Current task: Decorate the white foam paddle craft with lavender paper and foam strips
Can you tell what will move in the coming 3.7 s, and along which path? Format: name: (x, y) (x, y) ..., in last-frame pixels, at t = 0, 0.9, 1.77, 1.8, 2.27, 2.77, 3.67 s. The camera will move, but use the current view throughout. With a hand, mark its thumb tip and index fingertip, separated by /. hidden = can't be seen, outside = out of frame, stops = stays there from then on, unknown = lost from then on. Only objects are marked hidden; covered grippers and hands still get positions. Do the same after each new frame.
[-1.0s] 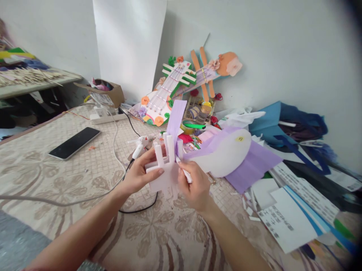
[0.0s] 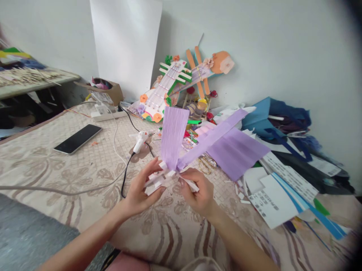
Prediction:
white foam paddle craft with lavender paper: (199, 149) (199, 147) (198, 152) (198, 152) (194, 155) (195, 155) (197, 141)
left hand: (161, 186)/(156, 161) (164, 191)/(165, 175) (170, 196)/(176, 186) (170, 196)/(177, 186) (170, 195)/(179, 187) (170, 196)/(180, 188) (166, 178)/(164, 168)
right hand: (183, 182)/(180, 178) (185, 185)/(184, 183) (192, 197)/(197, 191) (193, 197)/(197, 190) (194, 195)/(198, 193) (193, 195)/(192, 196) (196, 184)/(196, 181)

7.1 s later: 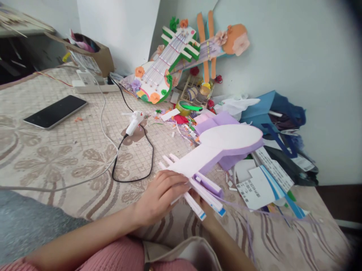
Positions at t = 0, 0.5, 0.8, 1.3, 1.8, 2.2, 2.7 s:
white foam paddle craft with lavender paper: (206, 154) (205, 153) (208, 133) (213, 133) (206, 140) (202, 142) (200, 142)
white foam strip with blue tip: hidden hidden (203, 181) (209, 178) (228, 189) (215, 174) (221, 172)
left hand: (181, 194)/(190, 189) (179, 195)/(186, 189) (170, 169)/(170, 160) (165, 175)/(167, 169) (168, 184)/(174, 177) (170, 186)/(176, 177) (161, 170)/(164, 169)

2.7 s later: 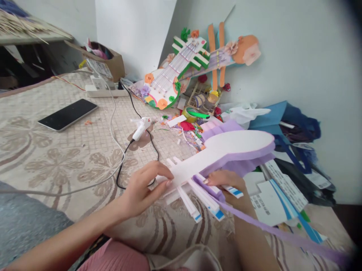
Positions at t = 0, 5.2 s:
white hot glue gun: (142, 127) (162, 142)
left hand: (168, 182)/(171, 182) (157, 147)/(146, 146)

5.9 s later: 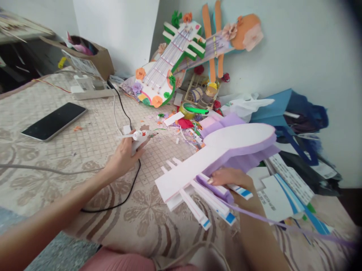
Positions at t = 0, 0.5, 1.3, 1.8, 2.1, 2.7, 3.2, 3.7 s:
white foam paddle craft with lavender paper: (212, 154) (211, 151) (214, 138) (213, 142) (216, 144) (211, 152) stops
white foam strip with blue tip: (240, 190) (239, 187) (216, 178) (220, 193) (207, 179) hidden hidden hidden
left hand: (142, 149)/(139, 140) (157, 216)/(146, 165) (173, 180)/(170, 174) (174, 184)/(174, 178) (177, 188)/(179, 184) (184, 200)/(183, 193) (184, 202)/(184, 192) (187, 218)/(198, 197)
right hand: (225, 193)/(210, 187) (221, 189)/(207, 184) (221, 192)/(220, 183) (216, 193)/(212, 188) (211, 192)/(212, 184) (213, 201)/(217, 200) unknown

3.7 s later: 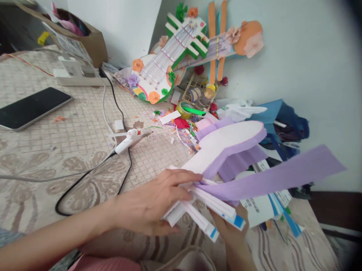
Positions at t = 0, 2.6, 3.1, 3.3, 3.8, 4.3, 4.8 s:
white foam paddle craft with lavender paper: (209, 154) (213, 156) (211, 156) (214, 157) (220, 159) (221, 156) (228, 157)
left hand: (180, 225)/(193, 204) (180, 214)/(189, 205) (180, 217)/(190, 208) (180, 218)/(190, 208) (178, 219)/(190, 212) (175, 215)/(187, 210) (176, 213)/(187, 209)

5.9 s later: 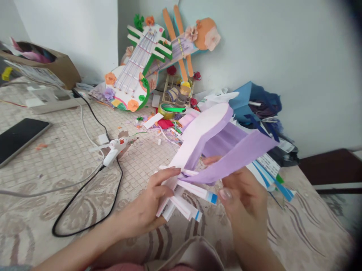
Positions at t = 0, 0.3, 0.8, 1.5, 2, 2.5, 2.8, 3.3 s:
right hand: (216, 186)/(211, 168) (218, 186)/(214, 187) (214, 196)/(209, 190) (198, 181)/(194, 184) (197, 183)/(194, 185) (201, 182)/(191, 185) stops

